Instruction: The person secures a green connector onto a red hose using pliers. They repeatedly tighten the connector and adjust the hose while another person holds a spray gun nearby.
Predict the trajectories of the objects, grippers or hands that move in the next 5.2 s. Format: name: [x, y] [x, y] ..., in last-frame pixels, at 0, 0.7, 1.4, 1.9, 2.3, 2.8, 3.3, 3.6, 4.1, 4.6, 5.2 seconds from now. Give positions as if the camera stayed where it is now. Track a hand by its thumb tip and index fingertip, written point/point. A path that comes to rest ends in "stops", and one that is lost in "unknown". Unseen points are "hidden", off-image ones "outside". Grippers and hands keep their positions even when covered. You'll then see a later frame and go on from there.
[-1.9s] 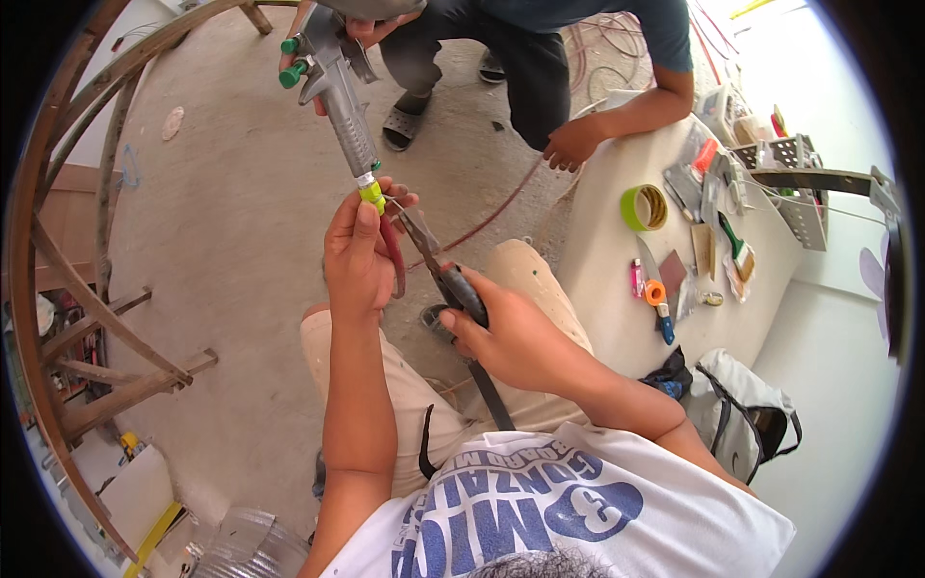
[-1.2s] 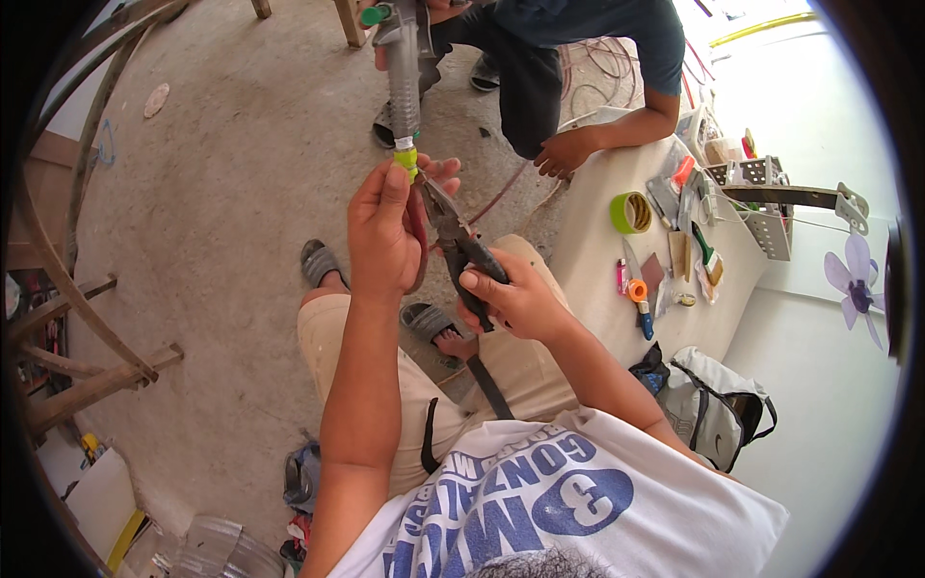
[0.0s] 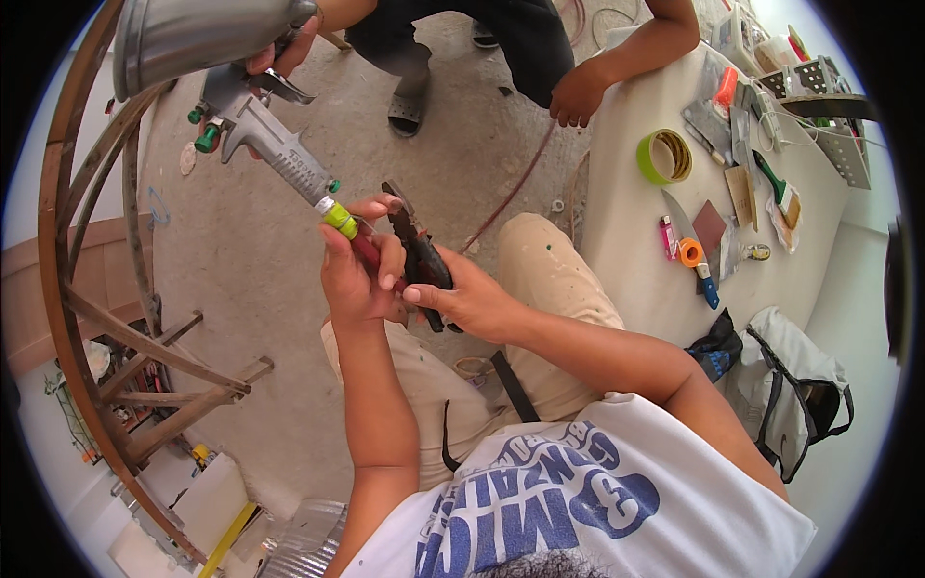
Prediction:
black-handled pliers: [416, 251] [414, 229] [421, 231] [454, 248] [415, 291] [429, 285] [407, 298] [406, 296] [417, 292] [472, 283] [476, 225]
red hose with green connector: [363, 246] [344, 243] [360, 221] [389, 239] [392, 224] [378, 258] [364, 294] [359, 295] [340, 287] [393, 257] [394, 232]
left hand: [311, 231]/[375, 206] [293, 236]/[350, 247] [334, 232]/[369, 206] [329, 225]/[361, 196] [333, 218]/[369, 200] [318, 246]/[356, 231] [298, 261]/[338, 244] [296, 263]/[333, 242] [290, 261]/[328, 241] [323, 226]/[389, 222] [299, 206]/[353, 225]
right hand: [408, 290]/[408, 279] [398, 274]/[413, 255] [404, 274]/[411, 249] [462, 288]/[453, 273] [461, 312]/[421, 297] [486, 276]/[421, 296] [463, 279]/[394, 316] [456, 271]/[392, 312] [450, 269]/[404, 328] [524, 300]/[460, 320] [474, 280]/[455, 238]

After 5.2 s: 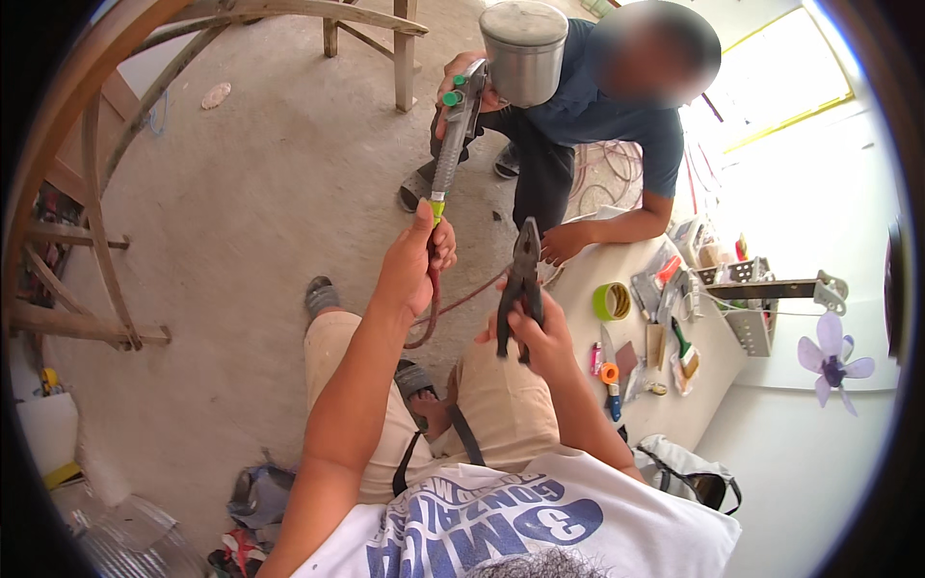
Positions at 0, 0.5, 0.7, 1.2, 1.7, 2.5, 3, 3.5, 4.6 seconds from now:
black-handled pliers: [523, 282] [492, 174] [490, 160] [496, 155] [576, 239] hidden hidden [573, 362] [512, 394]
red hose with green connector: [434, 267] [444, 280] [445, 273] [447, 267] [464, 232] [424, 307] stops
left hand: [417, 202]/[435, 241] [446, 231]/[474, 248] [443, 225]/[468, 237] [448, 219]/[474, 232] [471, 221]/[493, 234] [313, 399]/[310, 401] [331, 425]/[328, 423] [264, 389]/[264, 386] [187, 487]/[157, 498]
right hand: [508, 315]/[499, 286] [461, 199]/[483, 174] [455, 193]/[478, 166] [461, 191]/[483, 165] [549, 255]/[555, 239] [583, 413]/[585, 402] [586, 416]/[598, 399] [559, 390]/[569, 366] [495, 405]/[495, 381]

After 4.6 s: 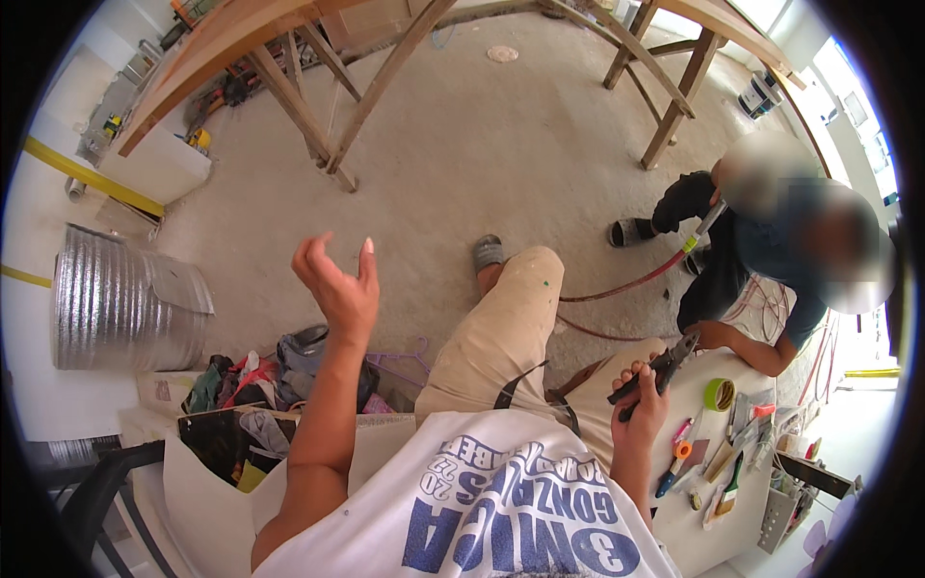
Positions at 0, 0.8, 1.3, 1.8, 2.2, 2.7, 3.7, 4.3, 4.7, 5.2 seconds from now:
black-handled pliers: [658, 368] [583, 237] [517, 302] [547, 350] [536, 367] [549, 410] [586, 430] [586, 432] [586, 436] [584, 422]
thin metal wire: hidden hidden [502, 248] [555, 320] [553, 333] [577, 380] [586, 423] [586, 425] [585, 430] [575, 414]
left hand: [365, 249]/[330, 229] [259, 111]/[264, 105] [471, 289]/[473, 285] [515, 351]/[521, 347] [513, 369]/[520, 366] [534, 404]/[539, 406] [636, 381]/[629, 390] [636, 385]/[628, 393] [636, 391]/[628, 398] [628, 383]/[620, 385]
right hand: [645, 367]/[650, 355] [573, 263]/[579, 254] [515, 339]/[519, 293] [552, 378]/[559, 333] [548, 397]/[553, 350] [551, 428]/[559, 400] [593, 452]/[602, 412] [595, 455]/[603, 412] [593, 457]/[599, 419] [581, 439]/[584, 430]

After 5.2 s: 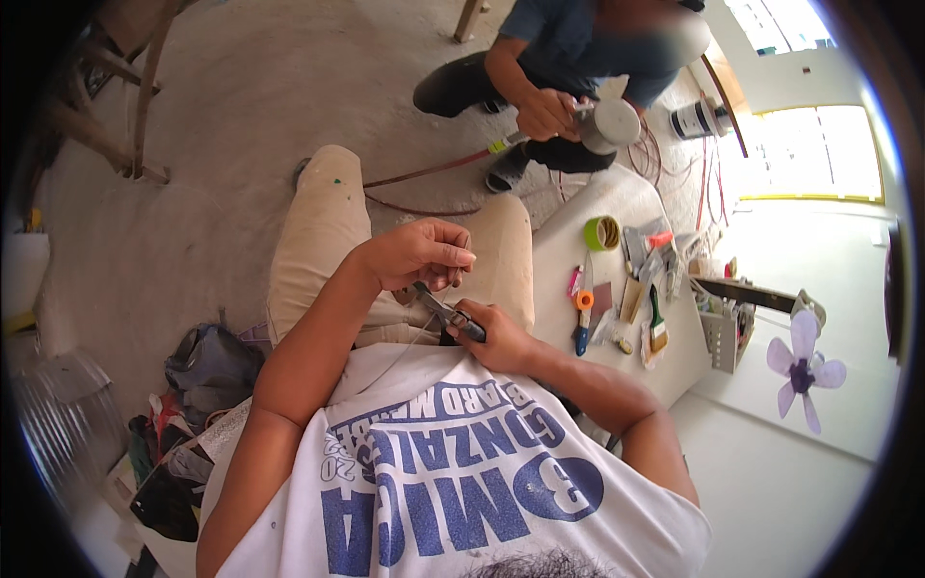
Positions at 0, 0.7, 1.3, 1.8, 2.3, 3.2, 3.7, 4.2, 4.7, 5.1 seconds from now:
black-handled pliers: [448, 314] [407, 283] [236, 300] [230, 261] [280, 240] [396, 277] [407, 358] [406, 371] [410, 375] [416, 379]
thin metal wire: [422, 311] [340, 262] [176, 317] hidden hidden [372, 233] [373, 317] [368, 351] [365, 361] [369, 366]
left hand: [469, 255]/[462, 260] [296, 203]/[298, 210] [177, 322]/[168, 324] [194, 297]/[190, 306] [205, 261]/[220, 268] [344, 254]/[356, 249] [358, 390]/[395, 309] [351, 391]/[391, 329] [358, 386]/[383, 338] [367, 377]/[384, 349]
right hand: [452, 334]/[453, 322] [432, 302]/[407, 257] [244, 319]/[237, 313] [237, 295]/[237, 288] [288, 274]/[292, 269] [408, 301]/[404, 260] [419, 381]/[403, 337] [413, 394]/[400, 353] [417, 398]/[400, 361] [423, 401]/[404, 366]

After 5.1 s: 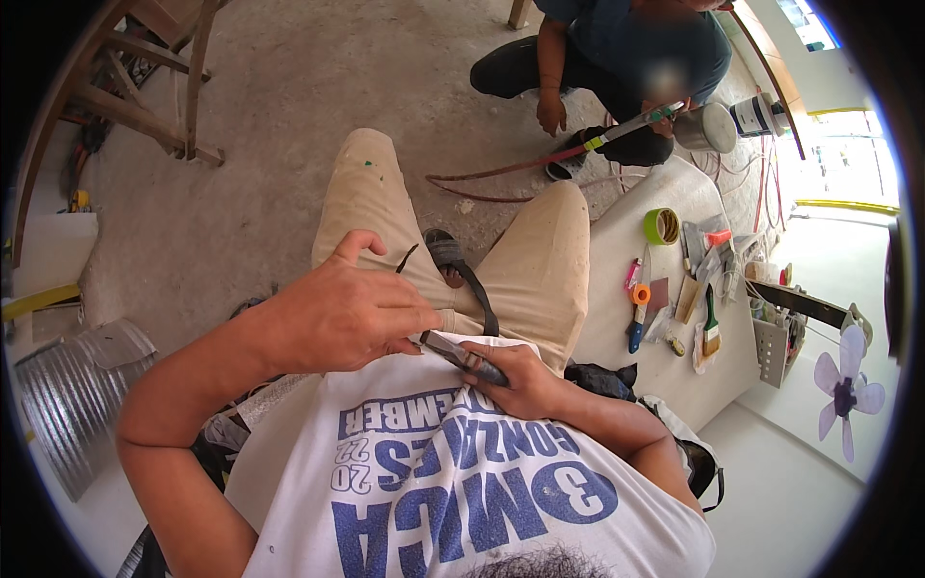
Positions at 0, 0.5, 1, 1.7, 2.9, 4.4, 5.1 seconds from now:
black-handled pliers: [462, 358] [503, 321] [498, 318] [603, 318] [593, 317] stops
red hose with green connector: [530, 165] [530, 165] [530, 165] [530, 165] [530, 165] [581, 203] [589, 194]
thin metal wire: [416, 342] [471, 290] hidden hidden [545, 222] [613, 219] [615, 205]
left hand: [412, 352]/[432, 325] [463, 322]/[484, 279] [468, 312]/[494, 284] [493, 223]/[499, 220] [546, 205]/[537, 204] [607, 188]/[601, 209] [611, 177]/[605, 200]
right hand: [469, 383]/[453, 346] [506, 349]/[504, 341] [507, 349]/[497, 331] [591, 332]/[609, 326] [545, 241]/[545, 229] [615, 226]/[609, 221] [625, 210]/[623, 211]

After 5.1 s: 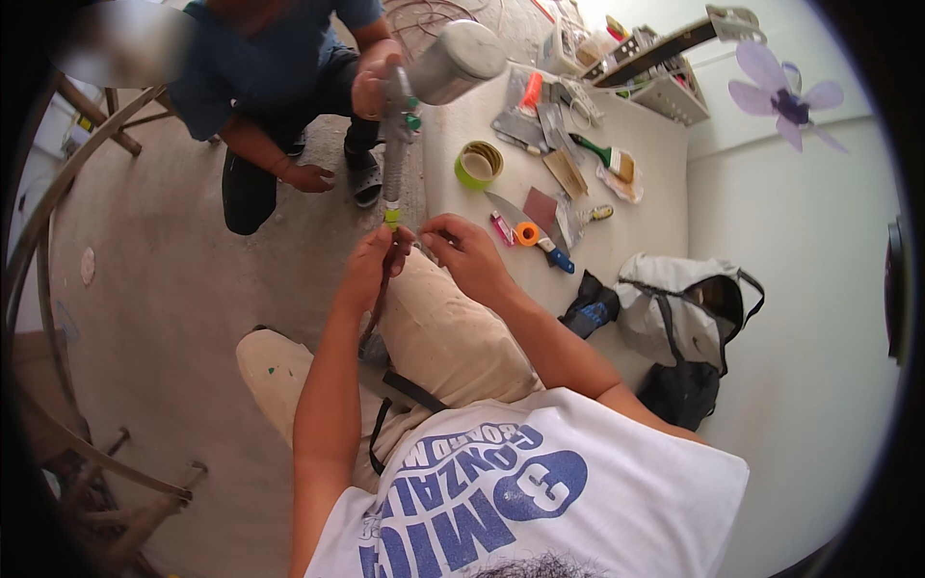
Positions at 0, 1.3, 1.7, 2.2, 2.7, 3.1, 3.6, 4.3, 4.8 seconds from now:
red hose with green connector: [387, 264] [408, 252] [404, 256] [392, 261] [370, 251] [370, 252] [347, 242] [357, 229] [357, 228]
thin metal wire: [415, 241] [384, 223] [395, 227] [391, 232] [352, 240] [344, 240] [364, 229] [387, 215] [390, 211]
left hand: [384, 224]/[405, 244] [370, 238]/[378, 219] [383, 240]/[387, 216] [359, 241]/[364, 228] [300, 236]/[336, 225] [329, 241]/[341, 224] [350, 237]/[359, 221] [377, 217]/[380, 213] [382, 223]/[378, 205]
right hand: [427, 236]/[427, 232] [388, 223]/[383, 223] [398, 225]/[394, 218] [407, 232]/[407, 223] [368, 246]/[366, 236] [367, 246]/[362, 236] [381, 231]/[377, 224] [397, 216]/[395, 207] [405, 214]/[397, 207]

